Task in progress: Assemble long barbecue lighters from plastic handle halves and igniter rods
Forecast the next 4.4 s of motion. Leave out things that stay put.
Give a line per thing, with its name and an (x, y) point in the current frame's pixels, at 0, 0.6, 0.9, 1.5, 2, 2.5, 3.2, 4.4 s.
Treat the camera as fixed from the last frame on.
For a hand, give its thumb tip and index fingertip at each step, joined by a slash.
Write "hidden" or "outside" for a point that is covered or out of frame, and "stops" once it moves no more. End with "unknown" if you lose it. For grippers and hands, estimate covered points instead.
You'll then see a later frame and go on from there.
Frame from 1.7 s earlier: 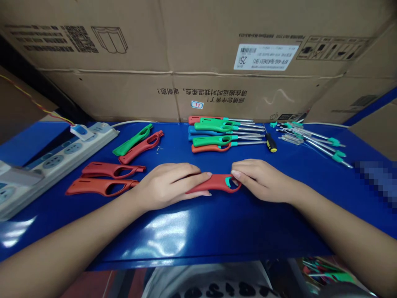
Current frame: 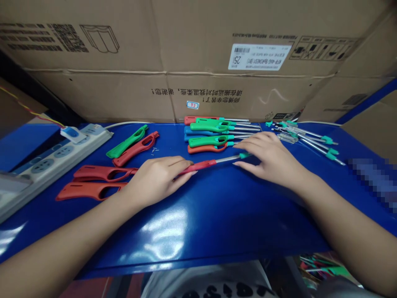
red barbecue lighter: (200, 166) (207, 179) (207, 180) (215, 176) (214, 177) (211, 181) (219, 180) (226, 178)
black and yellow screwdriver: (266, 142) (266, 142) (266, 142) (266, 139) (278, 129) (163, 162) (182, 139) (231, 146)
left hand: (192, 174)/(192, 171) (203, 187)/(203, 186) (206, 186)/(203, 188) (196, 185)/(200, 171) (195, 187)/(199, 176) (194, 189)/(198, 182) (200, 187)/(204, 176) (206, 183)/(206, 182)
right hand: (236, 164)/(233, 149) (221, 181)/(220, 178) (221, 183)/(219, 180) (255, 142)/(257, 141) (272, 133)/(268, 129) (190, 164)/(181, 157) (203, 135)/(203, 129) (249, 125)/(239, 133)

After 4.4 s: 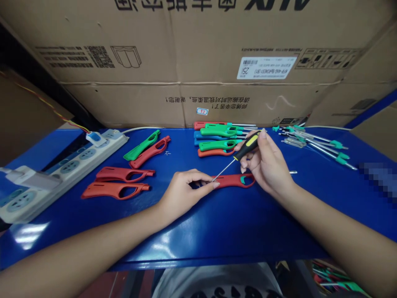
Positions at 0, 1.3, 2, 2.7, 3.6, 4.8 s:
black and yellow screwdriver: (244, 149) (242, 145) (229, 148) (221, 156) (219, 158) (221, 154)
left hand: (218, 185)/(217, 183) (224, 196)/(226, 196) (217, 191)/(220, 175) (217, 191)/(216, 182) stops
right hand: (259, 130)/(249, 137) (221, 164)/(235, 118) (216, 160)/(226, 129) (219, 166)/(212, 141) (226, 152)/(210, 134) (230, 145)/(212, 135)

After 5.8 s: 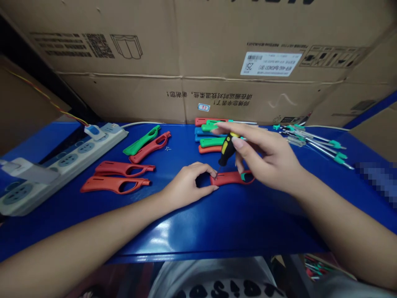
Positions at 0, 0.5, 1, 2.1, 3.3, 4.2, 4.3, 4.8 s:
black and yellow screwdriver: (227, 150) (231, 150) (231, 154) (234, 155) (251, 152) (255, 153) (254, 154) (246, 151)
right hand: (233, 144)/(216, 132) (225, 155)/(217, 138) (225, 158)/(218, 140) (227, 154)/(219, 144) (230, 140)/(212, 135) (236, 142)/(217, 135) (230, 147)/(218, 142) (220, 155)/(218, 144)

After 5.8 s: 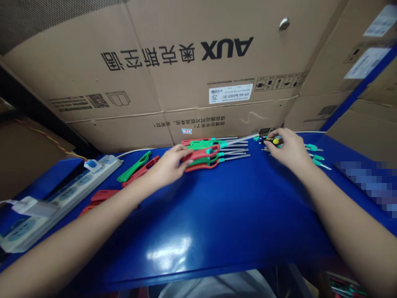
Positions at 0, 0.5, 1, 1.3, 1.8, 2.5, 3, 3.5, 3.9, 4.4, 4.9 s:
red barbecue lighter: (207, 152) (204, 138) stops
black and yellow screwdriver: (273, 142) (260, 154) (256, 152) stops
green handle half: (135, 168) (135, 168) (135, 168) (136, 167) (132, 148) (203, 192) (204, 187) (213, 179) (216, 201) (216, 199) (212, 197)
green handle half: hidden hidden hidden hidden hidden (204, 186) (205, 181) (194, 187) (207, 182) (205, 179) (205, 179)
metal igniter rod with wires: hidden hidden hidden hidden hidden hidden hidden hidden hidden (294, 149) (286, 137)
left hand: (192, 160)/(198, 155) (190, 140)/(191, 134) (139, 166)/(137, 161) (137, 168)/(132, 167) (140, 157)/(134, 152) (199, 203)/(206, 184) (196, 197)/(203, 180) (195, 193)/(201, 180) (199, 194)/(203, 183) (201, 204)/(206, 196) (199, 204)/(200, 196)
right hand: (266, 142)/(267, 139) (256, 157)/(253, 151) (248, 151)/(253, 156) (246, 153)/(244, 153) (238, 160)/(233, 157) (224, 188)/(222, 188) (226, 189)/(225, 188) (229, 176)/(231, 178) (230, 173)/(245, 177) (299, 155)/(298, 151) (283, 140)/(287, 139)

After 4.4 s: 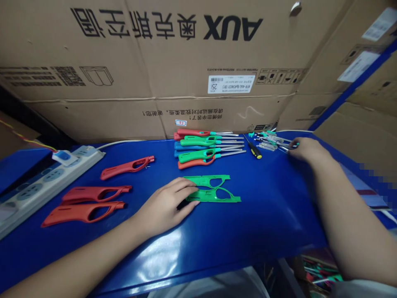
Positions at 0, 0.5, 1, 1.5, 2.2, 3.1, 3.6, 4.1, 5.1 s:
green handle half: (212, 196) (208, 195) (200, 191) (201, 191) (202, 191) (202, 191) (202, 191) (200, 192) (198, 193)
metal igniter rod with wires: (287, 147) (282, 135) (229, 162) (224, 185) (230, 188) (228, 189) (228, 187) (223, 190) (219, 188)
left hand: (197, 202)/(202, 193) (194, 202)/(195, 193) (188, 193)/(188, 172) (192, 188)/(194, 180) (196, 193)/(201, 187) (196, 194)/(202, 190) (197, 193)/(201, 190) stops
right hand: (290, 153)/(289, 149) (279, 137)/(283, 136) (228, 166)/(230, 162) (226, 187)/(227, 187) (233, 189)/(235, 191) (234, 188)/(239, 194) (230, 190)/(232, 190) (219, 192)/(224, 190) (209, 192)/(214, 191)

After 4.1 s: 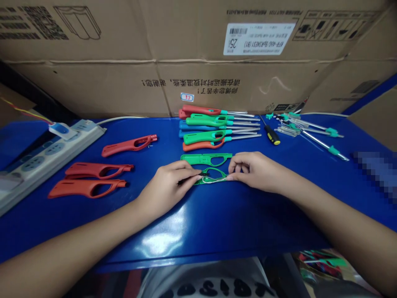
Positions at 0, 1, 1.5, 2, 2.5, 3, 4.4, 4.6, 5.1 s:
left hand: (200, 178)/(206, 174) (199, 177)/(203, 173) (202, 175)/(206, 175) (197, 182)/(200, 179) (201, 192)/(205, 175) (203, 192)/(210, 176) (197, 196)/(211, 191) stops
right hand: (226, 178)/(231, 176) (215, 177)/(220, 177) (215, 177)/(219, 177) (215, 177)/(219, 178) (216, 179)/(216, 178) (219, 176)/(214, 182) (223, 192)/(225, 190) (222, 188)/(224, 189) (222, 185)/(224, 186)

